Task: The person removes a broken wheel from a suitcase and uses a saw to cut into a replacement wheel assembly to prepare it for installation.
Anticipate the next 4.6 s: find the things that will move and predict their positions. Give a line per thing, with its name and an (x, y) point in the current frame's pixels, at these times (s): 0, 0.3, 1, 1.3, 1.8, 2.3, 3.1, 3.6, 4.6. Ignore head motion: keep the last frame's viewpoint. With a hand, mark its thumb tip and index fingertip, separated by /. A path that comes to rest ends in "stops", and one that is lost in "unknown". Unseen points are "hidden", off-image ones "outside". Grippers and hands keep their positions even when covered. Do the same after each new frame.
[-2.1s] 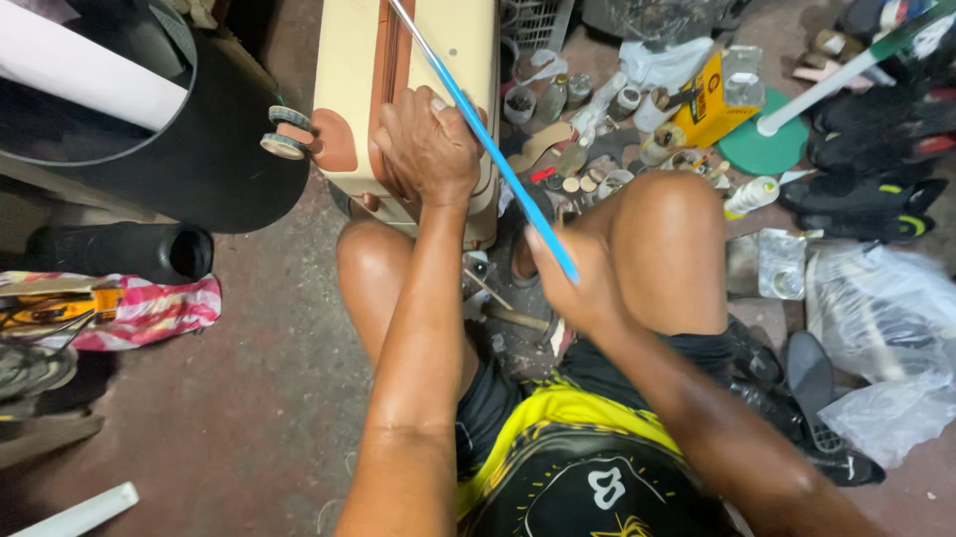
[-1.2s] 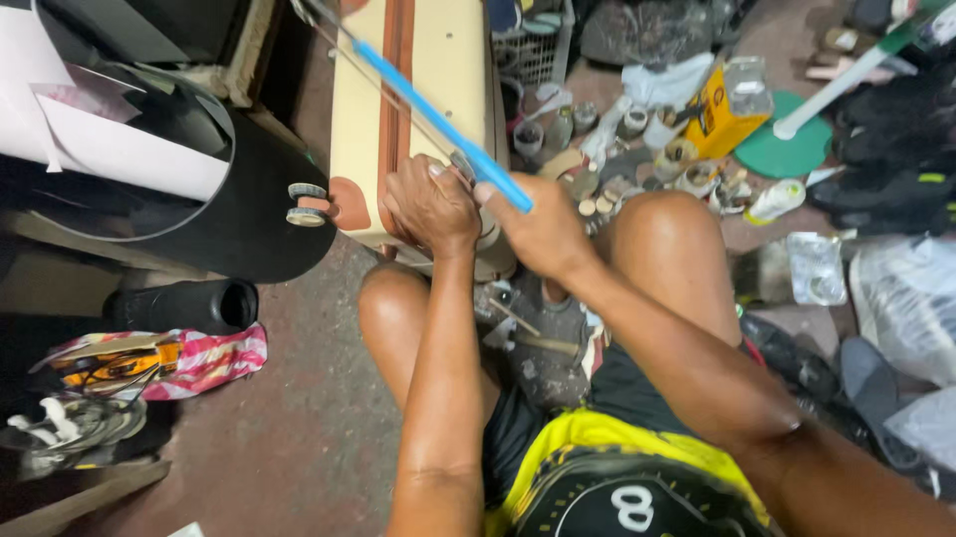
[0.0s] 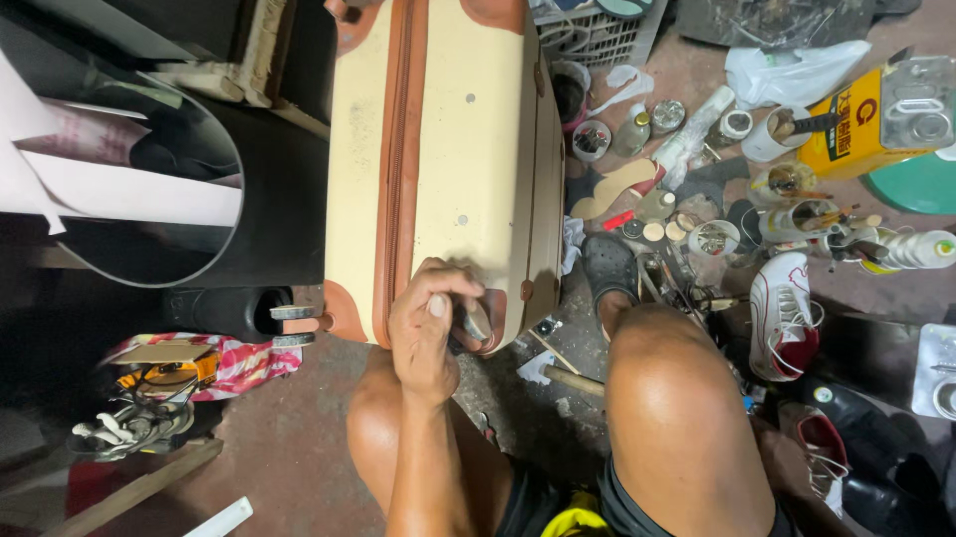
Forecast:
worn suitcase wheel: (475, 319) (475, 322) (467, 330) (462, 343) (486, 318) (489, 325) (483, 311) (486, 304) (471, 325)
worn suitcase wheel: hidden hidden (443, 349) (450, 348) (462, 345) (474, 359) (458, 340) hidden hidden
left hand: (438, 297)/(473, 289) (430, 296)/(468, 289) (403, 374)/(474, 292) (418, 387)/(471, 270) (420, 318)/(480, 274) (428, 364)/(478, 306) (414, 323)/(471, 273) (430, 348)/(484, 287) (419, 349)/(465, 304)
right hand: (733, 431)/(734, 407) (743, 361)/(744, 345) (819, 294)/(801, 279) (507, 391)/(501, 317) (503, 364)/(505, 309) (496, 375)/(506, 316) (506, 345)/(501, 294) (512, 345)/(501, 295) (492, 353)/(482, 309)

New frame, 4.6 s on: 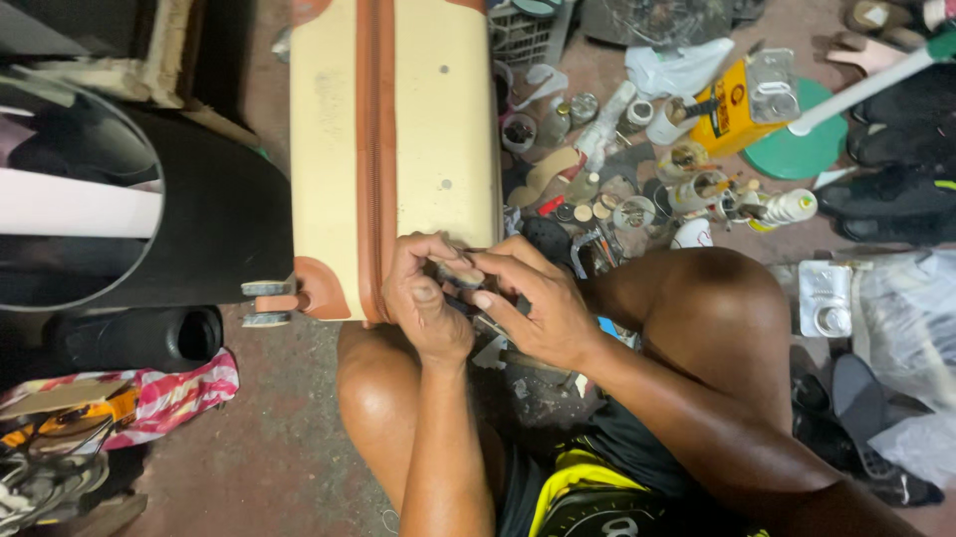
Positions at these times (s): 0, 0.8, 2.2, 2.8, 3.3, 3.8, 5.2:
worn suitcase wheel: (463, 273) (471, 286) (459, 272) (587, 222) (639, 240) hidden hidden
worn suitcase wheel: hidden hidden hidden (460, 293) (462, 271) (476, 263) (499, 316)
left hand: (425, 289)/(453, 256) (411, 281)/(447, 269) (425, 303)/(448, 246) (426, 265)/(433, 253) (464, 298)/(438, 263) (485, 298)/(448, 259) (479, 329)/(444, 258)
right hand: (481, 304)/(471, 259) (485, 309)/(476, 275) (462, 283)/(447, 258) (577, 272)/(568, 192) (628, 239)/(633, 231) (617, 215)/(611, 180) (494, 354)/(465, 295)

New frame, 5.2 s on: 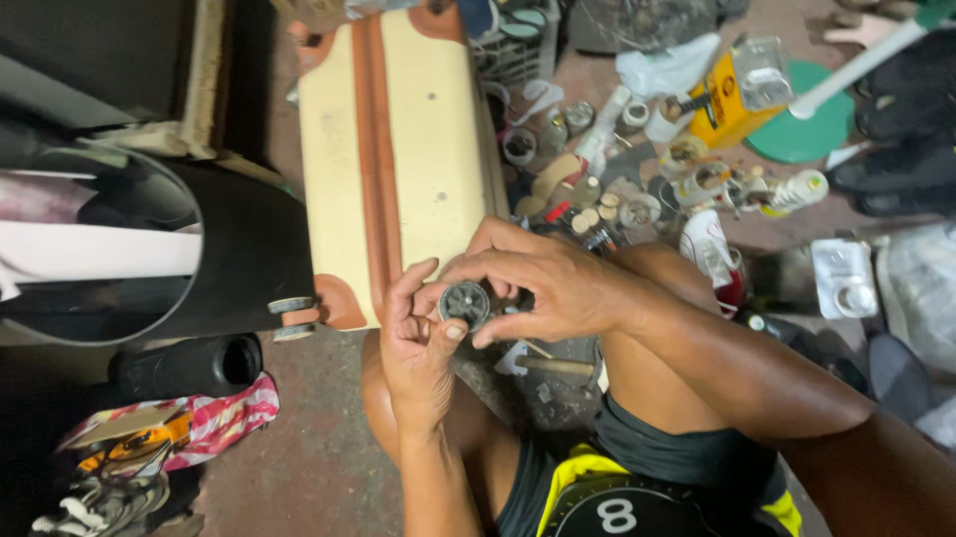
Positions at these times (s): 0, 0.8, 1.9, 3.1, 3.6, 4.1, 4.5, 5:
worn suitcase wheel: (465, 304) (626, 237) (593, 194) stops
left hand: (463, 324)/(432, 264) (445, 347)/(428, 305) unknown
right hand: (479, 345)/(443, 292) (624, 245)/(648, 223) (952, 29)/outside (901, 74)/(884, 92) (792, 317)/(789, 290) (533, 326)/(522, 272) (536, 321)/(529, 274) (525, 307)/(522, 289)

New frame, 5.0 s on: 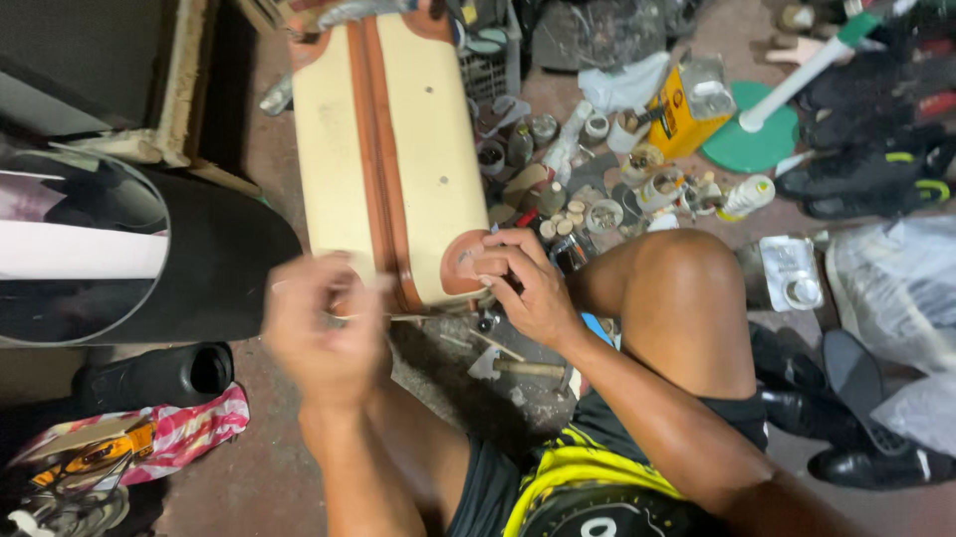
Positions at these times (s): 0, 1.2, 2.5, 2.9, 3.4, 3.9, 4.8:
blue-handled hacksaw: hidden hidden hidden hidden (574, 344) (576, 336) (668, 328)
cream suitcase with brown trim: (388, 157) (363, 200) (350, 193) (350, 196) (361, 201) stops
double-wheel caster assembly: hidden (387, 329) (469, 213) (467, 222) (432, 239) (441, 237) (473, 225)
left hand: (372, 278)/(356, 264) (350, 301)/(367, 299) (485, 271)/(472, 233) (477, 235)/(460, 186) (449, 244)/(425, 218) (450, 260)/(430, 226) (485, 248)/(453, 216)
right hand: (488, 280)/(485, 262) (484, 187)/(477, 173) (462, 87)/(456, 93) (587, 197)/(575, 195) (620, 397)/(630, 388) (614, 401)/(635, 383) (703, 392)/(699, 398)

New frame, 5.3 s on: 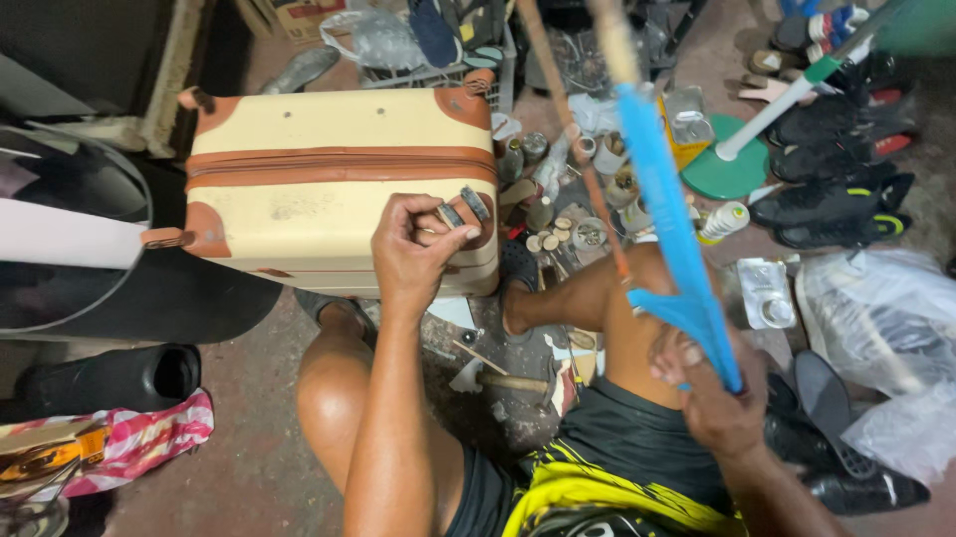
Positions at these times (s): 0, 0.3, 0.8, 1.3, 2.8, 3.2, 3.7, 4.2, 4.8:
blue-handled hacksaw: (642, 164) (497, 202) (479, 220) (474, 217) (498, 244) (511, 249) (496, 215) (567, 198) (521, 215)
double-wheel caster assembly: (462, 210) (457, 209) (458, 217) (454, 213) (462, 228) (464, 220) (472, 204) (485, 215) (458, 208)
left hand: (472, 230)/(438, 207) (469, 227)/(435, 207) (444, 212)/(435, 208) (428, 202)/(432, 209) (461, 218)/(456, 227) (447, 213)/(453, 221) (454, 208)/(458, 221) (493, 233)/(475, 182) (468, 229)/(444, 199)
right hand: (683, 356)/(677, 356) (598, 345)/(596, 354) (562, 349)/(570, 355) (563, 350)/(569, 363) (589, 382)/(608, 398) (609, 391)/(620, 404) (588, 356)/(592, 367) (639, 348)/(633, 370) (610, 371)/(604, 386)

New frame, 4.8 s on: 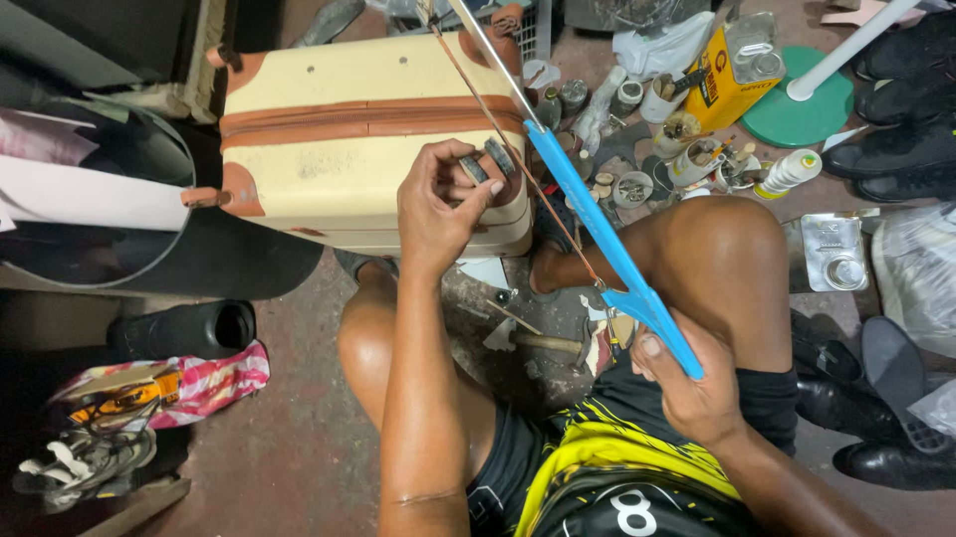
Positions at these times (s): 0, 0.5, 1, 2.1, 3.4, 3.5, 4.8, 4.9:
blue-handled hacksaw: (553, 172) (527, 190) (534, 206) (539, 193) (526, 169) (584, 254) (467, 91) (480, 109)
left hand: (496, 187)/(470, 155) (494, 178)/(466, 156) (484, 154)/(463, 165) (497, 157)/(473, 159) (494, 145)/(478, 152) (492, 148)/(478, 148) (500, 157)/(479, 159) (498, 155)/(478, 159)
right hand: (646, 339)/(639, 354) (616, 334)/(624, 345) (625, 357)/(620, 357) (618, 307)/(621, 313) (605, 324)/(624, 350) (646, 383)/(657, 408) (570, 243)/(594, 280) (581, 263)/(604, 294)

